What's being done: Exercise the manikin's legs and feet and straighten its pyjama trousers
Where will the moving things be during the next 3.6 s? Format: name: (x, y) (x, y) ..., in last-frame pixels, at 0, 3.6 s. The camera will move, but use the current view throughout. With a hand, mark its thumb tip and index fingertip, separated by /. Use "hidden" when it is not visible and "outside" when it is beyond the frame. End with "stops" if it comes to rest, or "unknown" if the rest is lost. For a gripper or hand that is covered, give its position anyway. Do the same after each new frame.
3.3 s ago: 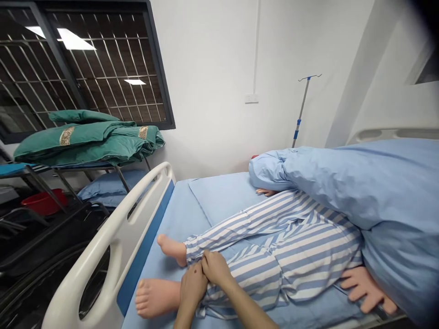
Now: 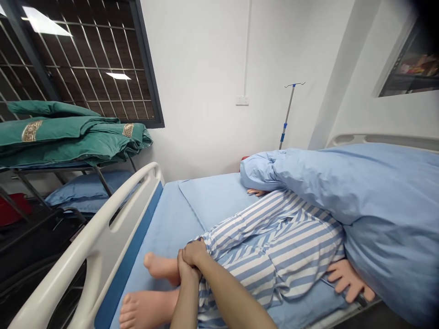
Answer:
blue and white striped pyjama trousers: (271, 254) (252, 226)
left hand: (128, 308)/(134, 294) (184, 258)/(184, 254)

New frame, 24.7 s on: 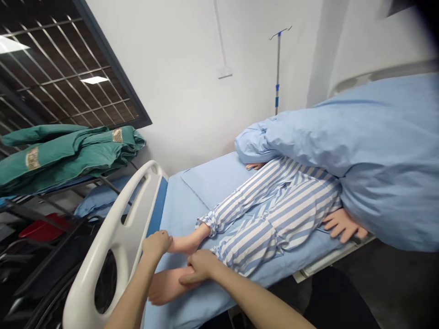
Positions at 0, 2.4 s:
manikin's left leg and foot: (171, 284) (203, 276)
manikin's right leg and foot: (184, 244) (194, 247)
right hand: (182, 285)/(193, 272) (200, 250)/(196, 237)

